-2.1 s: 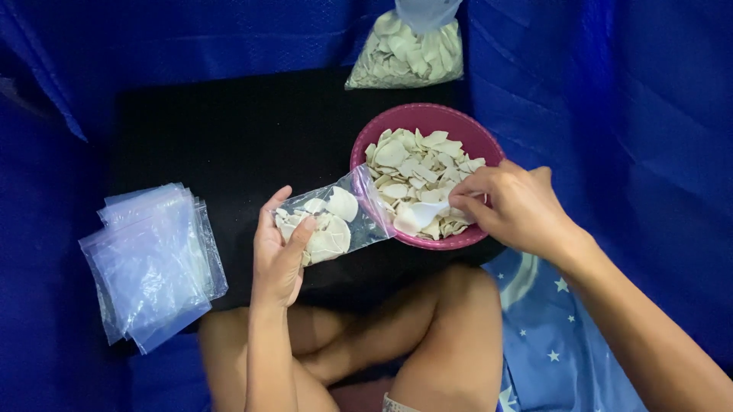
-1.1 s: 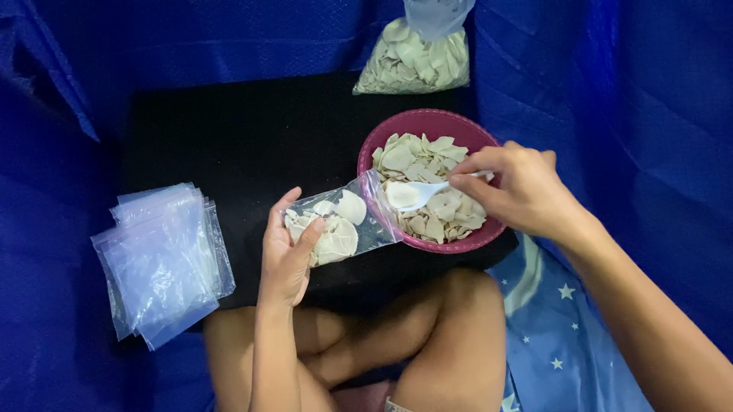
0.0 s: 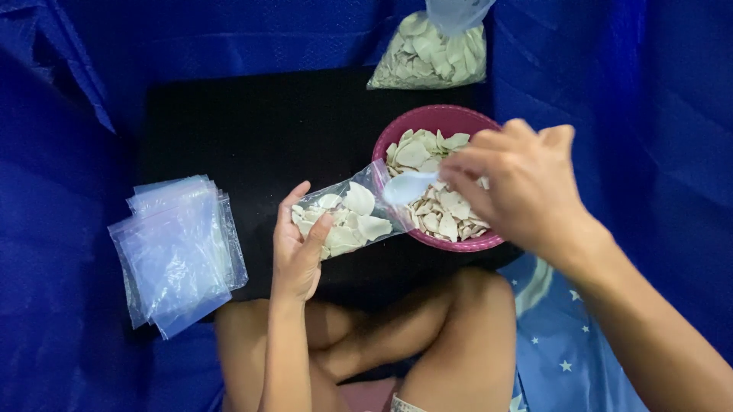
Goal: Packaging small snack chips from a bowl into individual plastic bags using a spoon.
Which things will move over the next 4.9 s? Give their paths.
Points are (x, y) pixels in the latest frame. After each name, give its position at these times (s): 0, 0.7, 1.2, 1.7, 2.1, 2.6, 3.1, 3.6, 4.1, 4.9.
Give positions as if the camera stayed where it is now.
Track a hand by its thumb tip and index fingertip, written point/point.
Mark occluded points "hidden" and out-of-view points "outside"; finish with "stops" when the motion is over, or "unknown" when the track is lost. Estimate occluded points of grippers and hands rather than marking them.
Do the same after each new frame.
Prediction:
small clear zip bag of chips: (350, 214) (351, 219) (345, 220) (348, 220) (347, 220) (336, 213) (321, 207) (312, 210) stops
white plastic spoon: (426, 181) (429, 189) (422, 182) (443, 184) (438, 184) (353, 190) (464, 173) (434, 218) (449, 204) (449, 204)
left hand: (329, 222)/(309, 185) (319, 211)/(308, 187) (306, 210)/(300, 190) (313, 211)/(305, 187) (311, 213)/(304, 189) (300, 212)/(295, 187) (277, 223)/(280, 193) (288, 231)/(262, 195) (310, 240)/(279, 195) (314, 229)/(303, 209)
right hand: (446, 168)/(449, 166) (450, 184)/(452, 187) (439, 176)/(446, 188) (466, 187)/(463, 181) (458, 187)/(453, 179) (360, 184)/(368, 187) (491, 169)/(492, 168) (428, 207)/(430, 182) (334, 194)/(314, 190) (342, 177)/(323, 200)

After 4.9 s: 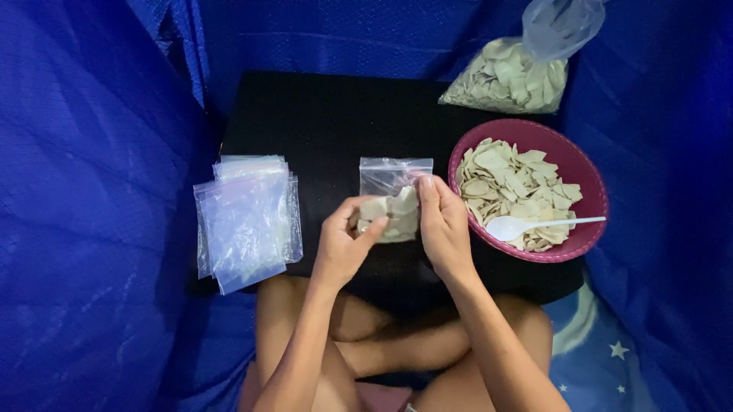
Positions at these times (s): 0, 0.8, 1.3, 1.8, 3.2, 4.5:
small clear zip bag of chips: (393, 203) (385, 210) (392, 218) (392, 221) (355, 205) (353, 226)
left hand: (389, 223)/(381, 202) (331, 209)/(352, 208) (345, 224)/(350, 209) (356, 231)/(362, 221) (349, 224)/(321, 188) (314, 209)/(338, 190)
right hand: (430, 179)/(407, 197) (408, 192)/(387, 170) (408, 202)/(396, 185) (400, 205)/(386, 189) (386, 211)/(383, 181) (362, 214)/(365, 207)

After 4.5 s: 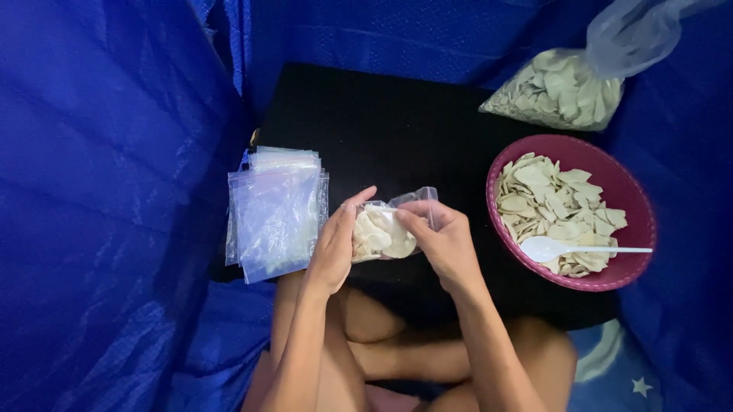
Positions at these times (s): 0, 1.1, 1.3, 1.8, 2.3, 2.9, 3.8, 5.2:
small clear zip bag of chips: (387, 227) (378, 224) (373, 217) (379, 217) (377, 218) (377, 220) (396, 219) (398, 222)
left hand: (350, 206)/(374, 189) (368, 213)/(361, 210) (377, 218)/(353, 200) (354, 210)/(354, 206) (371, 227)/(342, 195) (363, 222)/(330, 190) (403, 247)/(403, 179) (408, 253)/(410, 182)
right hand: (397, 216)/(400, 209) (421, 216)/(433, 191) (418, 221)/(433, 189) (419, 228)/(433, 188) (415, 224)/(427, 190) (414, 226)/(424, 194) (435, 216)/(434, 193) (422, 232)/(408, 230)

